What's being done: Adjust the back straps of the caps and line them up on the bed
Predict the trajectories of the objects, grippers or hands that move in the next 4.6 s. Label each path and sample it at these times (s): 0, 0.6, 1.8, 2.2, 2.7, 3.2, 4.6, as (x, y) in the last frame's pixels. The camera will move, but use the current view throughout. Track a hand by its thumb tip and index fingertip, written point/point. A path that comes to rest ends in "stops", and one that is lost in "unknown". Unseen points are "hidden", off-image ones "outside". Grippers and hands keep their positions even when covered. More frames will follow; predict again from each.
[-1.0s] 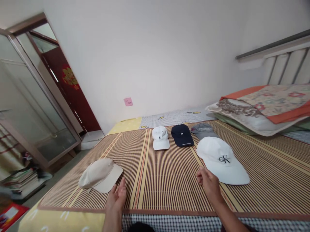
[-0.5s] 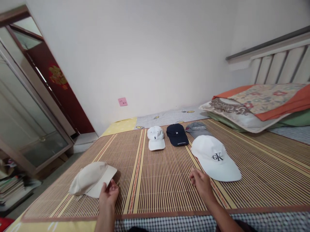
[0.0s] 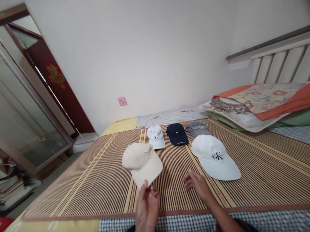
beige baseball cap: (142, 164) (175, 172) (168, 168) (167, 169) (170, 170) (168, 168) (169, 178)
left hand: (147, 181)/(145, 178) (161, 174)/(164, 170) (155, 168)/(157, 171) (156, 171)/(158, 166) (162, 168)/(160, 171) (156, 164)/(155, 168) (155, 165)/(158, 165)
right hand: (189, 168)/(185, 179) (186, 160)/(181, 160) (188, 164)/(186, 167) (178, 166)/(179, 168) (181, 172)/(184, 173) (174, 158)/(173, 163) unknown

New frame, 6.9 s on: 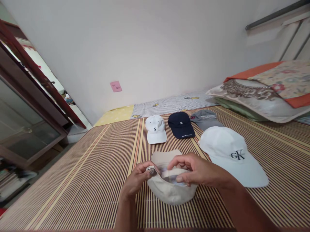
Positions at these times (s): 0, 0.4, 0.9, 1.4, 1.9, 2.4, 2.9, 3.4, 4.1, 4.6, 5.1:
left hand: (154, 170)/(157, 174) (155, 169)/(158, 175) (154, 171)/(155, 177) (155, 170)/(156, 175) (155, 170)/(157, 175) (158, 170)/(159, 177) (159, 172)/(159, 179) (161, 172)/(160, 178) (163, 169)/(160, 178) (162, 171)/(160, 178) (164, 173)/(161, 179)
right hand: (176, 181)/(168, 171) (174, 163)/(166, 156) (173, 170)/(169, 170) (173, 168)/(171, 169) (174, 169)/(172, 169) (171, 168)/(168, 169) (170, 169)/(170, 172) (169, 171)/(170, 175) (169, 168)/(171, 172) (168, 172)/(171, 178) (167, 174)/(172, 180)

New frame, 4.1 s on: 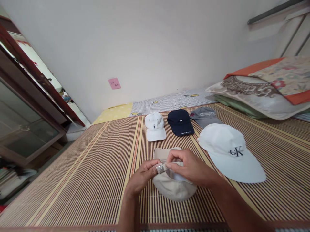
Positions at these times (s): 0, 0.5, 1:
right hand: (168, 165)/(170, 169) (167, 169)/(170, 175) (166, 171)/(171, 177)

